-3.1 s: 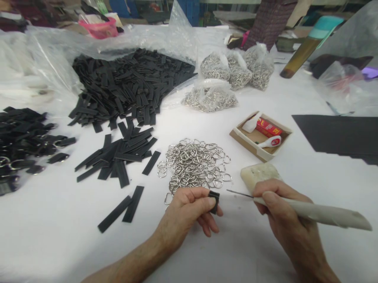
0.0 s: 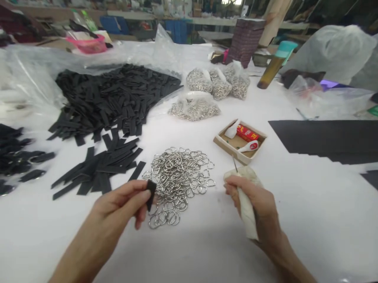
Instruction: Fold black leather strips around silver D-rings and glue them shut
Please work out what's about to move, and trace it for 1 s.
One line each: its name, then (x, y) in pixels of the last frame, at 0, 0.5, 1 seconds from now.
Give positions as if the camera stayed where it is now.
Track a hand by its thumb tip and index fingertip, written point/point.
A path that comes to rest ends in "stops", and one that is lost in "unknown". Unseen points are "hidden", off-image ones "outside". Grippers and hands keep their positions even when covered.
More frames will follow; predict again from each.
flat black leather strip: hidden (180, 190) (179, 205)
white needle-tip glue applicator: (247, 206) (209, 208) (207, 203)
right hand: (229, 187)/(224, 185) (208, 193)/(203, 192) (208, 189)/(203, 190)

